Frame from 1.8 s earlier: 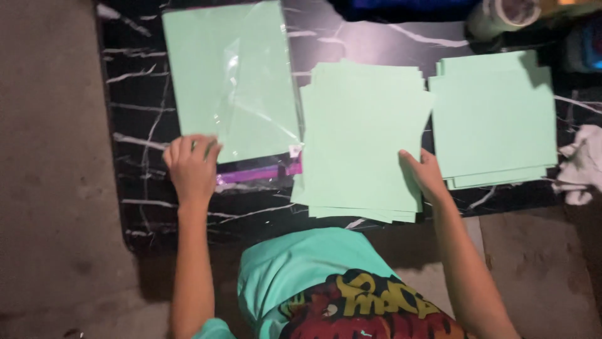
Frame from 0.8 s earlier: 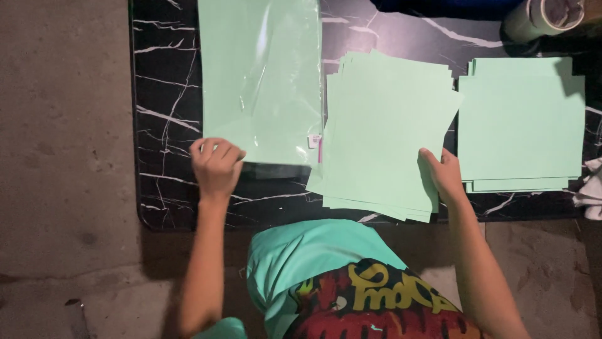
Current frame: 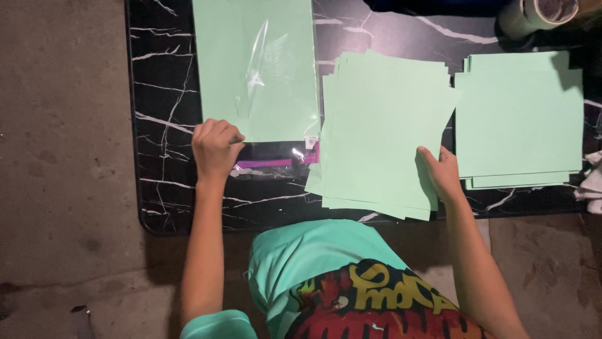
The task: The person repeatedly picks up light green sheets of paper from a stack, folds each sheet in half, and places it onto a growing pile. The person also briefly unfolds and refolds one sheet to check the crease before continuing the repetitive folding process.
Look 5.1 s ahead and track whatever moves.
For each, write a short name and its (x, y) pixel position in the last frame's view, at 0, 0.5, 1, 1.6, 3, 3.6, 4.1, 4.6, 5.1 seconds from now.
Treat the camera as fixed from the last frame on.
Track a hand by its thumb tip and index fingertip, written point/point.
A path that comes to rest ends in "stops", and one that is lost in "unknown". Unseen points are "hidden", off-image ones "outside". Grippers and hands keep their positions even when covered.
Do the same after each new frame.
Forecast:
stack of light green paper: (384, 134) (384, 133) (373, 117) (379, 150) (453, 103) (439, 83) (473, 91) (445, 88) (447, 81)
light green paper sheet: (257, 61) (264, 164) (404, 180) (377, 142) hidden hidden hidden hidden hidden
left hand: (244, 140)/(238, 138) (247, 239)/(244, 229) (386, 122)/(383, 98) (351, 97)/(339, 76) (392, 107)/(378, 86) (373, 113)/(346, 88) (435, 38)/(392, 27) (398, 66)/(383, 45) (390, 94)/(377, 93)
right hand: (421, 149)/(421, 151) (420, 148)/(419, 149) (417, 142)/(415, 147) (405, 152)/(404, 140) (485, 114)/(494, 96) (460, 114)/(465, 97) (600, 72)/(569, 71) (486, 96)/(482, 87) (470, 100)/(470, 94)

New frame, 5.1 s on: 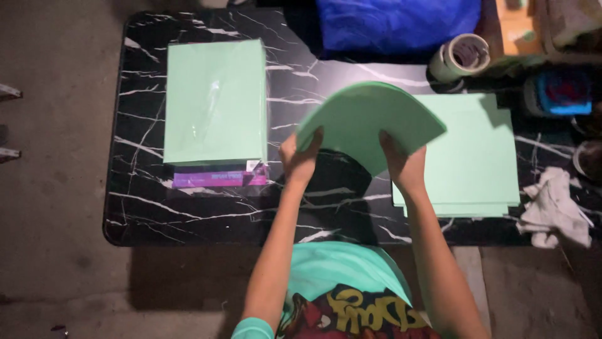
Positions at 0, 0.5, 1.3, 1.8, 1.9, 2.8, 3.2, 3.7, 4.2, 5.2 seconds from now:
stack of light green paper: (365, 121) (366, 136) (386, 122) (374, 137) (376, 136) (342, 191) (337, 190) (339, 189) stops
left hand: (322, 131)/(315, 131) (322, 141)/(314, 140) (322, 140)/(316, 136) (325, 133)/(317, 112) (329, 129)/(326, 113) (318, 167)/(316, 163) (316, 163)/(307, 145) (310, 165)/(301, 153) (308, 171)/(312, 165) (313, 173)/(315, 166)
right hand: (383, 134)/(387, 130) (374, 148)/(378, 143) (378, 152)/(380, 152) (408, 148)/(420, 133) (406, 143)/(417, 126) (342, 153)/(353, 131) (325, 148)/(323, 141) (335, 151)/(332, 145) (339, 171)/(340, 167) (333, 151)/(332, 141)

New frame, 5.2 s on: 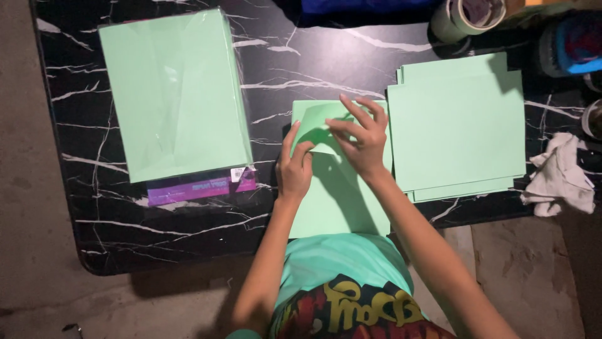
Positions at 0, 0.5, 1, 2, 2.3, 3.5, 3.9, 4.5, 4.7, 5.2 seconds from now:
left hand: (309, 153)/(311, 145) (309, 157)/(316, 151) (304, 154)/(291, 139) (305, 164)/(308, 151) (305, 158)/(307, 148) (296, 155)/(298, 144) (298, 149)/(297, 139) (294, 138)/(287, 132) (294, 145)/(294, 139) (295, 142)/(285, 152)
right hand: (332, 131)/(331, 121) (343, 116)/(340, 107) (320, 120)/(319, 114) (307, 122)/(310, 109) (314, 122)/(311, 115) (311, 121)/(307, 114) (328, 137)/(323, 132) (326, 146)/(317, 128) (315, 142)/(307, 118) (323, 148)/(317, 137)

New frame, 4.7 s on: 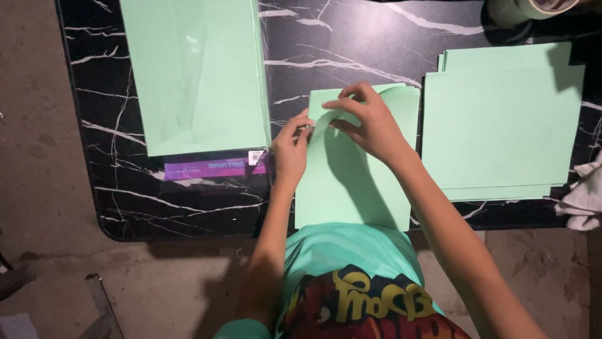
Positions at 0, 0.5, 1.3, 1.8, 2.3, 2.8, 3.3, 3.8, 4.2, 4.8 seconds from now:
left hand: (309, 128)/(310, 121) (310, 125)/(298, 134) (309, 112)/(294, 105) (312, 124)/(311, 116) (302, 115)/(297, 111) (313, 114)/(294, 98) (306, 119)/(302, 115) (314, 112)/(300, 106) (308, 118)/(306, 111) (301, 110)/(299, 106)
right hand: (332, 129)/(325, 102) (340, 136)/(335, 124) (351, 142)/(334, 131) (343, 135)/(333, 126) (338, 134)/(329, 116) (350, 137)/(340, 121) (337, 131)/(330, 112) (347, 133)/(337, 121) (343, 131)/(332, 120) (341, 132)/(331, 118)

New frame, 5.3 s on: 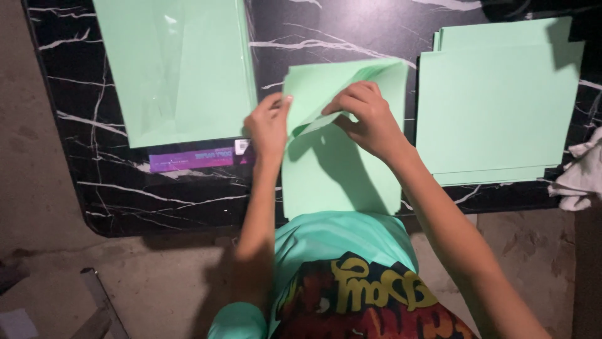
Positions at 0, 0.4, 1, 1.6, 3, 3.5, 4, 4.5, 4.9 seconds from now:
left hand: (291, 99)/(284, 93) (289, 100)/(285, 96) (297, 107)/(291, 94) (291, 98)/(288, 91) (302, 98)/(293, 85) (300, 99)/(297, 94) (306, 105)/(303, 100) (303, 92)/(298, 87) (301, 99)/(299, 93)
right hand: (339, 124)/(330, 111) (321, 114)/(322, 96) (320, 112)/(313, 99) (344, 113)/(331, 103) (341, 113)/(333, 104) (334, 114)/(316, 78) (324, 107)/(327, 94) (341, 116)/(331, 108) (333, 117)/(320, 78)

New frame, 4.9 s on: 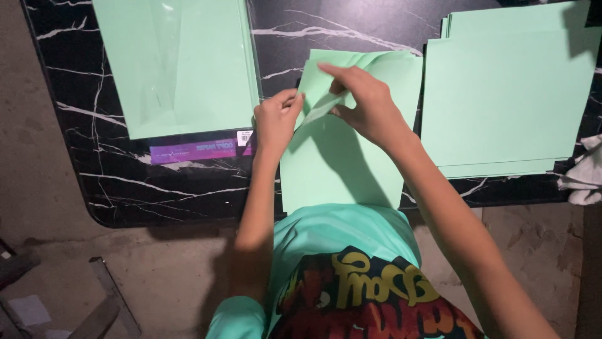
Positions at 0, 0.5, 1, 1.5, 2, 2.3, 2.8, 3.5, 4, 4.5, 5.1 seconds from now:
left hand: (302, 96)/(300, 90) (301, 90)/(301, 87) (303, 95)/(299, 87) (306, 99)/(306, 87) (306, 88)/(302, 87) (305, 97)/(303, 89) (306, 101)/(306, 86) (307, 87)/(301, 80) (310, 100)/(305, 67) (315, 106)/(311, 69) (304, 89)/(299, 85)
right hand: (334, 114)/(319, 74) (337, 108)/(338, 93) (337, 112)/(338, 97) (339, 110)/(340, 97) (339, 117)/(339, 102) (342, 108)/(326, 88) (349, 106)/(336, 105) (344, 115)/(333, 111) (337, 109)/(330, 102) (336, 109)/(330, 102) (344, 115)/(331, 110)

